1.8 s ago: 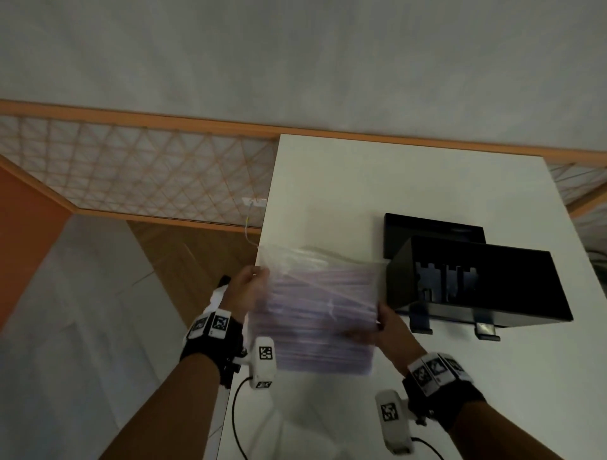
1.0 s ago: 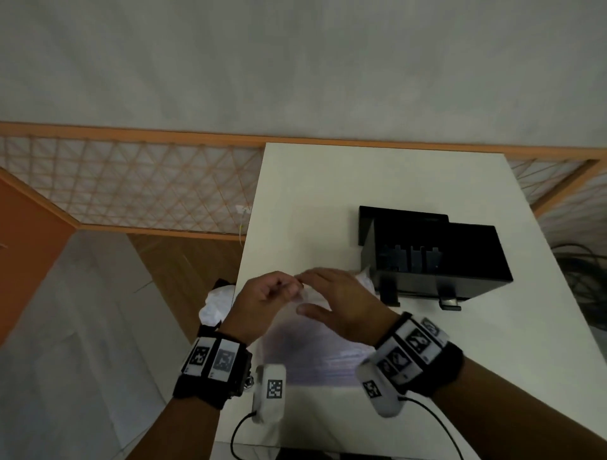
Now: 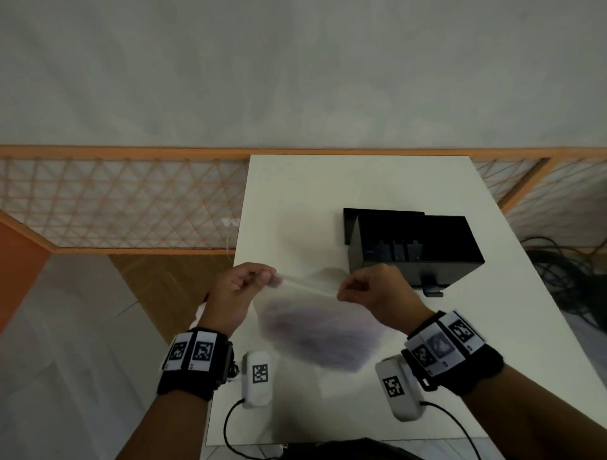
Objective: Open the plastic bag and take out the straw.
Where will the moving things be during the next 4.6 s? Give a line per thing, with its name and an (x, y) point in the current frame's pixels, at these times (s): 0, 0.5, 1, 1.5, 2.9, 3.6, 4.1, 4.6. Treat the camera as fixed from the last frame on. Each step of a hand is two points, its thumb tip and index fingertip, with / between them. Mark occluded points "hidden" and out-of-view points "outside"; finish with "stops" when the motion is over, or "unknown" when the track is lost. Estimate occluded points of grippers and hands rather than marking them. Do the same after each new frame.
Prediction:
clear plastic bag: (318, 321) (355, 310) (355, 312) (355, 306) (341, 306) (326, 222) (428, 173) (418, 203)
bundle of pink and purple straws: (321, 335) (366, 332) (372, 338) (365, 328) (344, 324) (311, 243) (394, 171) (410, 205)
left hand: (266, 273)/(274, 272) (334, 255)/(311, 275) (363, 279)/(368, 296) (355, 273)/(360, 291) (308, 275)/(336, 305) (336, 279)/(328, 272) (392, 187)/(365, 174) (395, 208)/(378, 200)
right hand: (336, 296)/(339, 295) (375, 291)/(378, 297) (364, 295)/(369, 303) (407, 320)/(411, 319) (314, 294)/(338, 243) (373, 211)/(388, 206) (471, 180)/(472, 178) (443, 232)/(441, 231)

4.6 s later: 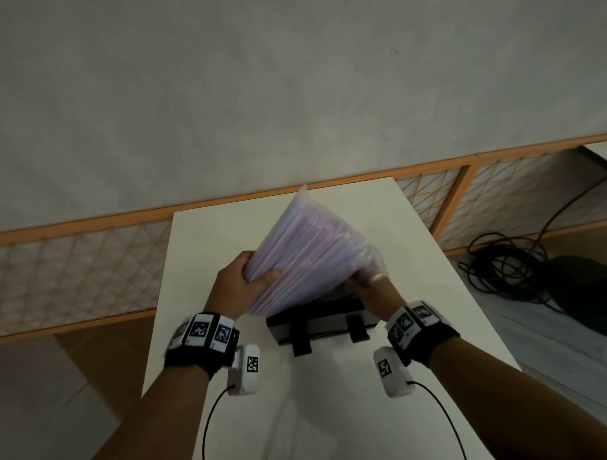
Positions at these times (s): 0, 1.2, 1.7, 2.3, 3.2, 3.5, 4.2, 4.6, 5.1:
clear plastic bag: (311, 254) (296, 288) (303, 301) (305, 299) (304, 296) (304, 289) (300, 283) (302, 293) (309, 293)
bundle of pink and purple straws: (303, 258) (285, 293) (303, 312) (308, 320) (308, 322) (310, 316) (307, 320) (314, 326) (322, 324)
left hand: (279, 270)/(265, 262) (244, 307)/(237, 290) (266, 348)/(260, 295) (248, 338)/(245, 318) (245, 329)/(250, 323) (237, 330)/(233, 323) (230, 315)/(232, 309) (251, 338)/(231, 336) (249, 337)/(247, 323)
right hand: (346, 277)/(345, 276) (353, 325)/(355, 315) (363, 302)/(366, 282) (370, 293)/(375, 286) (336, 294)/(334, 256) (333, 261)/(332, 260) (325, 261)/(326, 247) (328, 275)/(329, 262) (347, 268)/(345, 269)

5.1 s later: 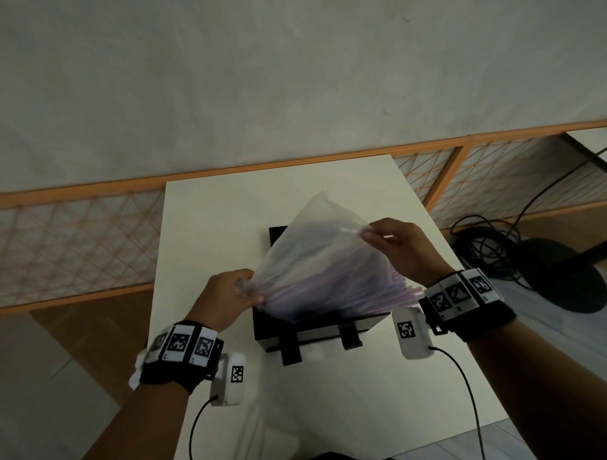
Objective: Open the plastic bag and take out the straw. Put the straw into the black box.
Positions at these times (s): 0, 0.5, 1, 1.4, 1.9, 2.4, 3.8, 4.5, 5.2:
clear plastic bag: (324, 258) (317, 258) (311, 252) (308, 254) (297, 236) (300, 228) (233, 239) (180, 325) (211, 302)
bundle of pink and purple straws: (339, 287) (333, 291) (336, 287) (336, 289) (333, 285) (337, 289) (323, 294) (325, 291) (329, 290)
left hand: (264, 301)/(261, 288) (265, 303)/(252, 290) (265, 298)/(249, 281) (268, 304)/(264, 273) (255, 282)/(242, 235) (255, 275)/(248, 272) (178, 247)/(183, 246) (179, 360)/(187, 365) (177, 332)/(174, 344)
right hand: (364, 233)/(361, 235) (347, 246)/(345, 227) (345, 230)/(344, 215) (340, 245)/(344, 234) (345, 240)/(353, 238) (352, 229)/(353, 227) (311, 233)/(314, 231) (325, 298)/(319, 291) (369, 273)/(378, 240)

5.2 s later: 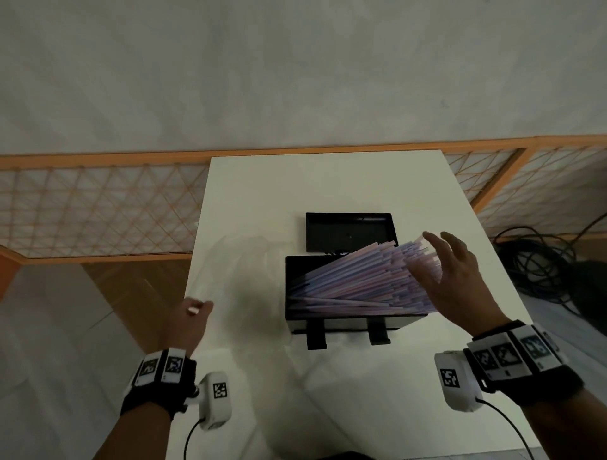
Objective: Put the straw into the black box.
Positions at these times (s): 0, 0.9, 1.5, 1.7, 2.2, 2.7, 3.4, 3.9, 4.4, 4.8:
bundle of pink and purple straws: (365, 282) (376, 275) (378, 280) (372, 280) (378, 282) (381, 280) (375, 280) (389, 285) (393, 285) (394, 285)
left hand: (211, 301)/(208, 311) (355, 296)/(352, 245) (357, 309)/(353, 268) (348, 295)/(347, 274) (357, 294)/(358, 266) (359, 331)/(361, 250) (365, 313)/(365, 256) (374, 323)/(358, 277) (366, 313)/(353, 284) (367, 311)/(355, 282)
right hand: (411, 270)/(424, 237) (411, 260)/(430, 239) (394, 267)/(418, 239) (395, 261)/(410, 241) (430, 267)/(428, 261) (420, 258)/(420, 255) (417, 260)/(413, 252) (427, 260)/(415, 259) (436, 259)/(429, 243) (436, 266)/(447, 240)

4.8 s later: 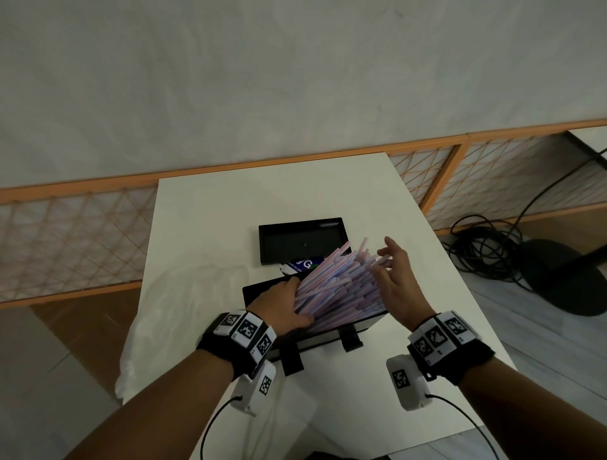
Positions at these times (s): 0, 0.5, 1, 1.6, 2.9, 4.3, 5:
bundle of pink and purple straws: (340, 288) (339, 283) (328, 293) (325, 297) (326, 296) (317, 301) (311, 295)
left hand: (316, 317)/(304, 290) (329, 303)/(320, 274) (310, 317)/(303, 282) (291, 334)/(291, 293) (299, 321)/(300, 290) (288, 336)/(289, 293) (296, 332)/(288, 267)
right hand: (374, 265)/(383, 239) (376, 244)/(379, 227) (334, 310)/(316, 267) (332, 292)/(309, 276) (339, 302)/(322, 275) (332, 302)/(300, 276) (337, 284)/(311, 268)

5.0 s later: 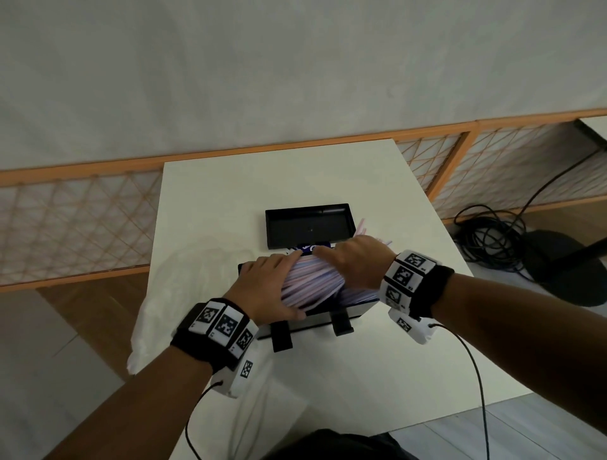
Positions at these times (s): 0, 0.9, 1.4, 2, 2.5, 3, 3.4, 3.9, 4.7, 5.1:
bundle of pink and purple straws: (321, 277) (315, 277) (317, 275) (332, 275) (335, 277) (336, 274) (335, 275) (337, 276) (337, 272) (327, 276)
left hand: (306, 312)/(298, 249) (286, 304)/(281, 259) (280, 302)/(288, 268) (308, 309)/(301, 255) (309, 312)/(300, 270) (316, 314)/(312, 260) (312, 312)/(312, 258) (307, 308)/(305, 265) (320, 292)/(308, 251) (314, 308)/(295, 264)
right hand: (346, 267)/(320, 251) (331, 290)/(315, 246) (325, 272)/(323, 245) (361, 240)/(367, 248) (356, 251)/(363, 259) (364, 249)/(362, 254) (366, 254)/(356, 263) (379, 258)/(367, 268) (379, 232)/(393, 225) (346, 232)/(362, 257)

